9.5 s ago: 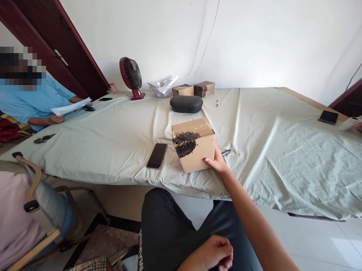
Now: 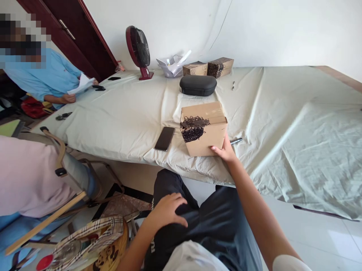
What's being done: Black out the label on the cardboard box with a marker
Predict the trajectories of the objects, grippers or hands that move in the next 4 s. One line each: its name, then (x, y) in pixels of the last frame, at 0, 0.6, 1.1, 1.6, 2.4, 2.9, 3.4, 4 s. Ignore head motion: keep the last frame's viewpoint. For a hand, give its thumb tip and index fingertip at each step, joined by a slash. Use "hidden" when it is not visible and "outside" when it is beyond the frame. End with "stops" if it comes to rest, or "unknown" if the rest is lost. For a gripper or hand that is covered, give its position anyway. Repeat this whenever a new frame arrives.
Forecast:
left hand: (187, 223)/(185, 204) (173, 177)/(173, 175) (162, 171)/(162, 172) (170, 125)/(166, 122) (161, 124)/(161, 121) (152, 128)/(148, 124) (152, 128)/(148, 124) unknown
right hand: (211, 147)/(217, 125) (206, 150)/(217, 123) (223, 137)/(225, 134) (222, 139)/(226, 138) stops

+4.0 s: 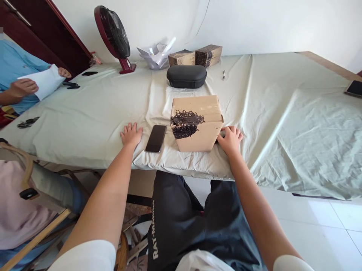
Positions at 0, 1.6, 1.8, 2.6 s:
right hand: (218, 134)/(220, 131) (225, 137)/(217, 134) (224, 138)/(217, 134) (218, 131)/(213, 133)

